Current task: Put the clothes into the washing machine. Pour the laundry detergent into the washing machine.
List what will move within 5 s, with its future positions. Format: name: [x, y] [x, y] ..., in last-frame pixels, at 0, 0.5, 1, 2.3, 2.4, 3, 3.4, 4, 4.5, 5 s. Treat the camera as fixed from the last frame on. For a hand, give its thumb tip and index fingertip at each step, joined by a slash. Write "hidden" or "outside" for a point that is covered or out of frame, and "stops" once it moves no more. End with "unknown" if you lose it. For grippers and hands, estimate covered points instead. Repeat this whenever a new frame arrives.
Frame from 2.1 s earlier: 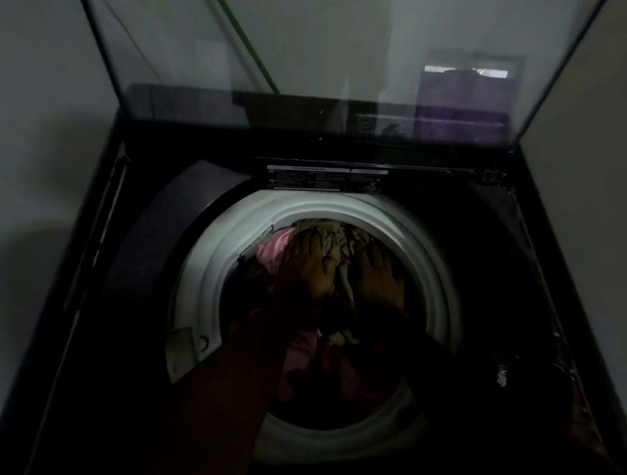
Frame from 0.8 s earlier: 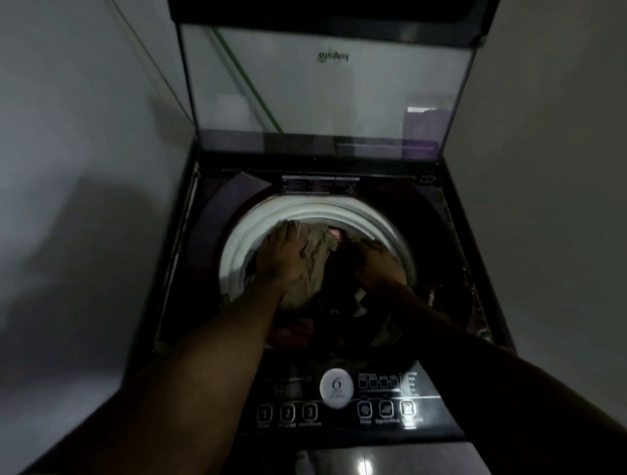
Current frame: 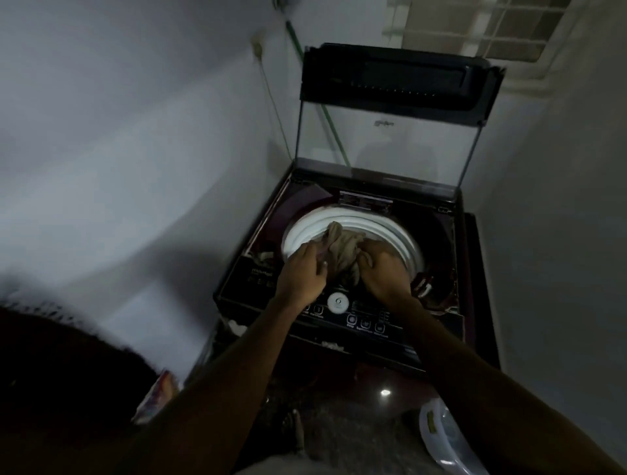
colourful Ghadi detergent packet: [157, 398] [157, 398] [157, 398] [168, 405] [168, 405] [176, 406] [165, 400] [161, 385] [168, 378] [151, 351]
left hand: [322, 264]/[319, 248] [221, 298]/[210, 287] [111, 361]/[98, 351] [158, 408]/[145, 413] [156, 405]/[143, 414] [158, 406]/[156, 406] [139, 397]/[143, 398] [159, 394]/[157, 388] [153, 393]/[169, 387] [128, 373]/[143, 367]
right hand: [361, 255]/[359, 244] [251, 280]/[251, 265] [144, 336]/[152, 321] [173, 383]/[163, 370] [175, 383]/[164, 370] [176, 377]/[179, 376] [171, 386]/[173, 381] [166, 364]/[168, 370] [180, 352]/[177, 362] [171, 326]/[162, 335]

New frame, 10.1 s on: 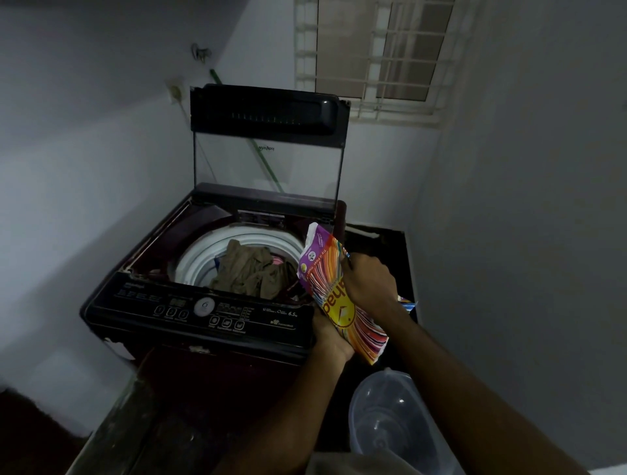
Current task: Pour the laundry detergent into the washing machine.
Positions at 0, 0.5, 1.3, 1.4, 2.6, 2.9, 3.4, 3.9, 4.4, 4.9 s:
left hand: [325, 296]/[352, 289] [327, 300]/[352, 293] [321, 300]/[347, 293] [321, 299]/[346, 291] [319, 306]/[348, 299] [319, 304]/[347, 295] [318, 302]/[345, 293] [319, 306]/[346, 296] [319, 305]/[347, 298] [311, 287]/[340, 289]
right hand: [343, 255]/[348, 273] [342, 256]/[348, 273] [332, 257]/[338, 274] [331, 255]/[338, 272] [330, 259]/[337, 272] [332, 260]/[338, 276] [331, 262]/[335, 277] [328, 264]/[333, 277] [331, 261]/[337, 275] [370, 261]/[360, 283]

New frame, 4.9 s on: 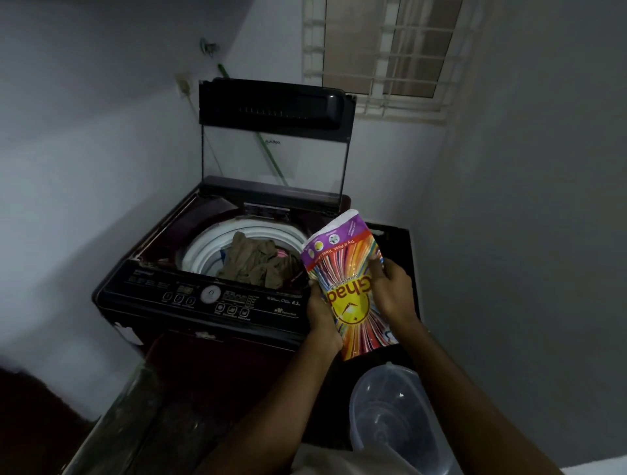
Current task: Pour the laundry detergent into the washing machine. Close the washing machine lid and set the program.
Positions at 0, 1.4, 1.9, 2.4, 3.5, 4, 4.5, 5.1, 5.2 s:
colourful Ghadi detergent packet: [348, 286] [55, 414] outside [3, 463] [69, 450] [63, 448] [64, 452] [42, 446] [42, 446]
left hand: [316, 278]/[345, 280] outside outside outside [36, 466]/[40, 468] [77, 465]/outside [79, 466]/outside [52, 459]/[41, 457] [28, 453]/[20, 452]
right hand: [374, 252]/[364, 273] [102, 337]/[87, 350] outside [16, 426]/[32, 423] [69, 424]/[77, 426] [94, 447]/[91, 439] [88, 455]/[89, 447] [75, 422]/[73, 414] [61, 404]/[61, 399]

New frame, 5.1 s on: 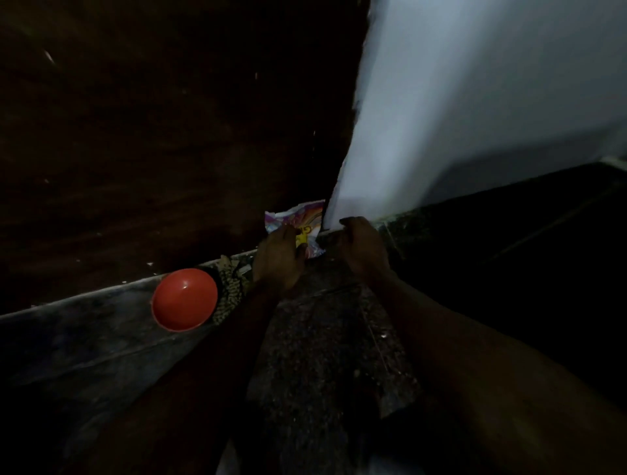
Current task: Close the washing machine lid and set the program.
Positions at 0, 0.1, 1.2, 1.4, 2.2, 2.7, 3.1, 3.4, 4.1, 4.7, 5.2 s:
left hand: [302, 248]/[296, 233] [308, 227]/[298, 214] unknown
right hand: [343, 233]/[344, 221] [368, 204]/[366, 195] unknown

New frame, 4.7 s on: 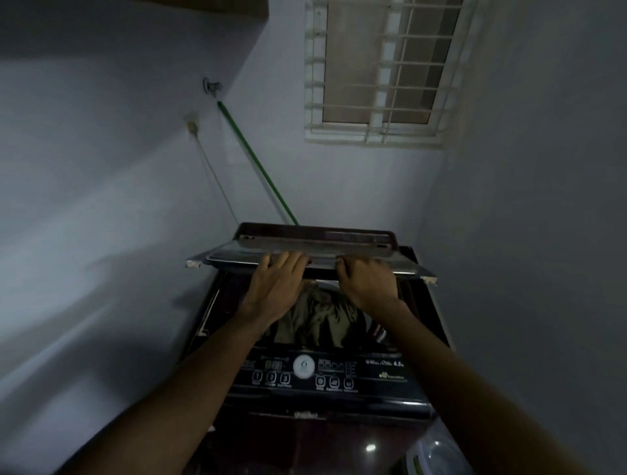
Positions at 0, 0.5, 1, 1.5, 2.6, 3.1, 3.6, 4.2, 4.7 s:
folding glass washing machine lid with black handle: [313, 253] [312, 286] stops
left hand: [309, 277]/[302, 258] [311, 337]/[298, 307] [309, 348]/[290, 311] [289, 409]/[271, 348] [270, 403]/[257, 358] [270, 409]/[258, 335] stops
right hand: [341, 261]/[343, 271] [339, 309]/[343, 310] [340, 341]/[343, 316] [331, 411]/[359, 339] [326, 413]/[359, 337] stops

